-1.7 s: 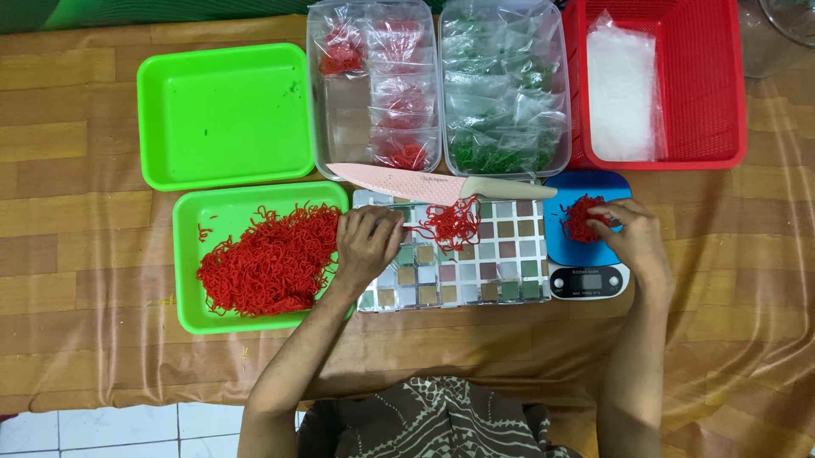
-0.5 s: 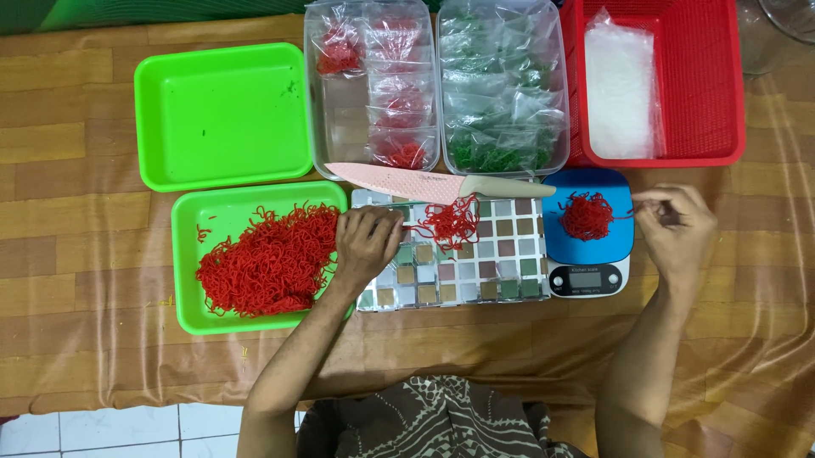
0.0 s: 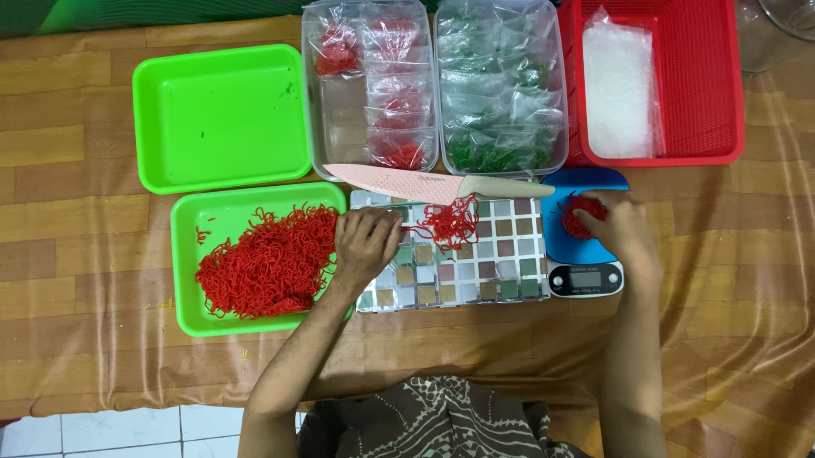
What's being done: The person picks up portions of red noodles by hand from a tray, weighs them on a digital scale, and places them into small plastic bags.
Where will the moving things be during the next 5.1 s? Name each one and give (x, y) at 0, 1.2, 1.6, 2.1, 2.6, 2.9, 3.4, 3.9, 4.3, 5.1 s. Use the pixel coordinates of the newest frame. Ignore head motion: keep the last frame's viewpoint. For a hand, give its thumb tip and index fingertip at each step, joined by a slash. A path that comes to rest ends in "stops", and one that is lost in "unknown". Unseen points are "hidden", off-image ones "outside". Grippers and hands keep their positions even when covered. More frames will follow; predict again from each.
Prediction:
right hand: (581, 213)/(588, 194) (667, 199)/(672, 202) (633, 202)/(632, 200) (586, 242)/(590, 221) (575, 230)/(576, 217) (619, 208)/(621, 192) (648, 203)/(652, 193) (654, 196)/(655, 192) (660, 197)/(657, 189) (635, 195)/(639, 186)

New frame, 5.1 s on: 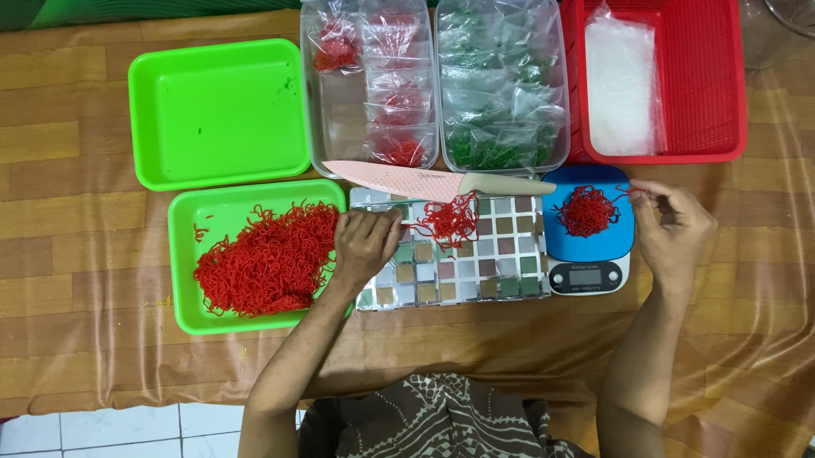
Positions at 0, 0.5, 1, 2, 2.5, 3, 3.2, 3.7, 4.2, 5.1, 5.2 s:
small clear plastic bag: hidden hidden hidden hidden hidden hidden hidden (620, 80) (621, 83) (672, 61) (661, 60)
right hand: (635, 192)/(639, 182) (631, 193)/(634, 184) (629, 194)/(632, 184) (516, 213)/(514, 200) (481, 228)/(475, 199) (467, 225)/(462, 198) (556, 159)/(555, 144) (597, 134)/(631, 108) (613, 127)/(621, 126) (671, 98)/(662, 77) (641, 101)/(645, 74)

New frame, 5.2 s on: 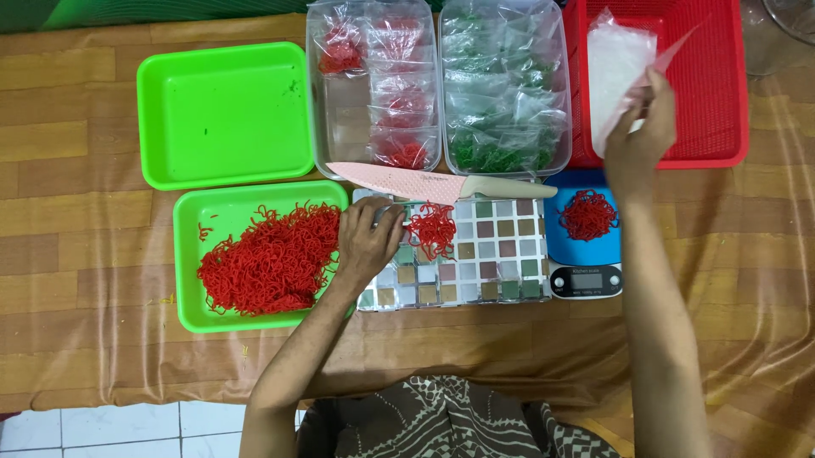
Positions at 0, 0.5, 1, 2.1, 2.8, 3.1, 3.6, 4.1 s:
small clear plastic bag: (662, 66) (479, 144) (459, 170) (455, 171) (459, 178) (462, 180) (457, 186) (453, 182)
left hand: (402, 219)/(397, 206) (450, 228)/(443, 197) (435, 213)/(437, 200) (439, 216)/(445, 203) (437, 213)/(437, 205) (441, 219)/(435, 199) (440, 218)/(432, 209) (431, 217)/(439, 200)
right hand: (643, 106)/(647, 80) (470, 193)/(476, 172) (463, 208)/(465, 200) (463, 205)/(456, 193) (459, 205)/(477, 191) (461, 208)/(480, 193) (461, 215)/(471, 202) (464, 209)/(452, 195)

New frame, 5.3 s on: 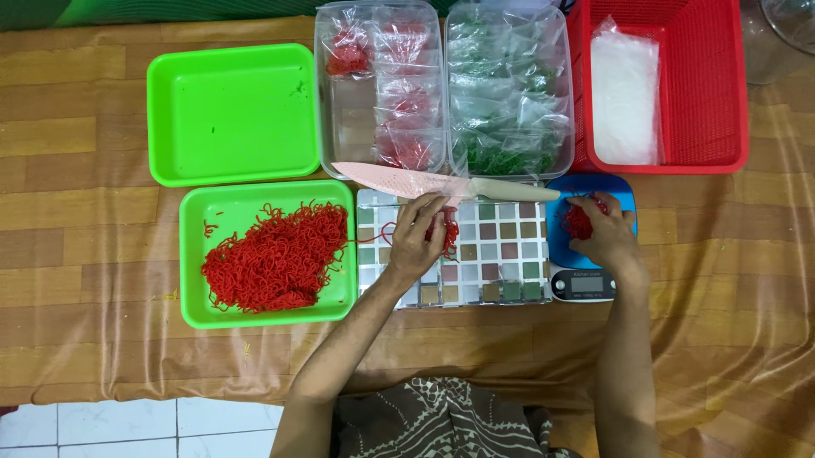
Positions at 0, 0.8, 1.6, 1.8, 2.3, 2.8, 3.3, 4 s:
portion of red noodles: (582, 220) (621, 214) (530, 210) (512, 206) (492, 198) (491, 199) (495, 201) (470, 194)
small clear plastic bag: (455, 186) (461, 187) (488, 206) (487, 210) (482, 213) (485, 212) (487, 211) (464, 193)
left hand: (441, 217)/(445, 196) (443, 214)/(449, 198) (488, 221)/(487, 191) (474, 222)/(485, 186) (475, 220)/(477, 182) (482, 221)/(486, 182) (491, 229)/(495, 181) (481, 218)/(475, 167)
right hand: (573, 250)/(573, 201) (611, 218)/(611, 203) (519, 225)/(516, 202) (502, 219)/(497, 198) (482, 215)/(489, 172) (495, 213)/(493, 168) (497, 200)/(501, 167) (552, 197)/(556, 179)

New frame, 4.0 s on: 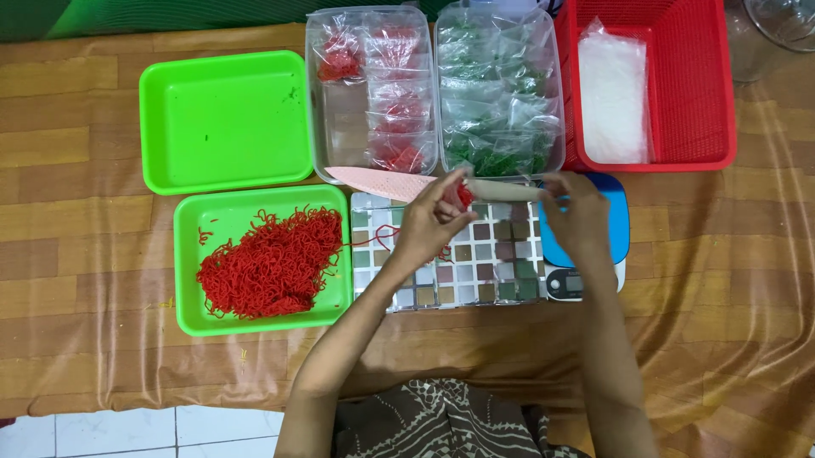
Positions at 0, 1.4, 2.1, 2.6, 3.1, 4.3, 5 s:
left hand: (475, 220)/(467, 169) (465, 219)/(454, 171) (475, 224)/(476, 169) (464, 208)/(453, 155) (452, 210)/(455, 158) (450, 218)/(461, 165) (449, 220)/(459, 167)
right hand: (544, 197)/(548, 179) (566, 206)/(569, 199) (482, 196)/(482, 181) (471, 226)/(468, 210) (473, 219)/(474, 210) (525, 196)/(520, 185) (551, 235)/(549, 218)

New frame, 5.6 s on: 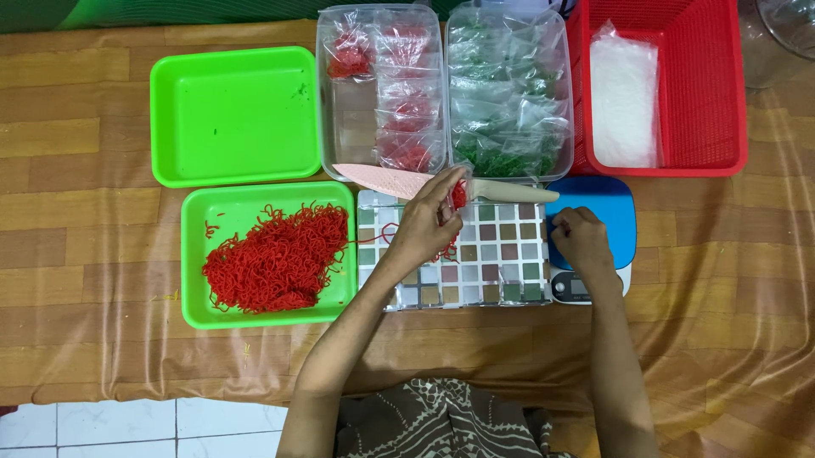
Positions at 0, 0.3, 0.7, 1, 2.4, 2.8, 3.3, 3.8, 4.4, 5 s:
portion of red noodles: (458, 195) (460, 193) (460, 197) (457, 198) (440, 217) (461, 213) (456, 207) (453, 205) (459, 197) (468, 182)
small clear plastic bag: (458, 191) (459, 191) (460, 193) (459, 194) (445, 202) (461, 200) (463, 196) (464, 194) (465, 168) (481, 155)
left hand: (455, 218)/(464, 165) (456, 219)/(466, 167) (460, 219)/(469, 168) (452, 218)/(469, 178) (436, 185)/(432, 160) (437, 195)/(444, 195) (437, 190)/(443, 178) (445, 195)/(446, 171) (436, 191)/(440, 171) (448, 212)/(432, 153)
right hand: (558, 228)/(558, 220) (558, 213)/(562, 204) (476, 205)/(470, 197) (486, 205)/(469, 195) (467, 208)/(465, 197) (488, 184)/(483, 177) (506, 182)/(518, 175) (489, 207)/(497, 161) (488, 184)/(484, 177) (515, 169)/(514, 166)

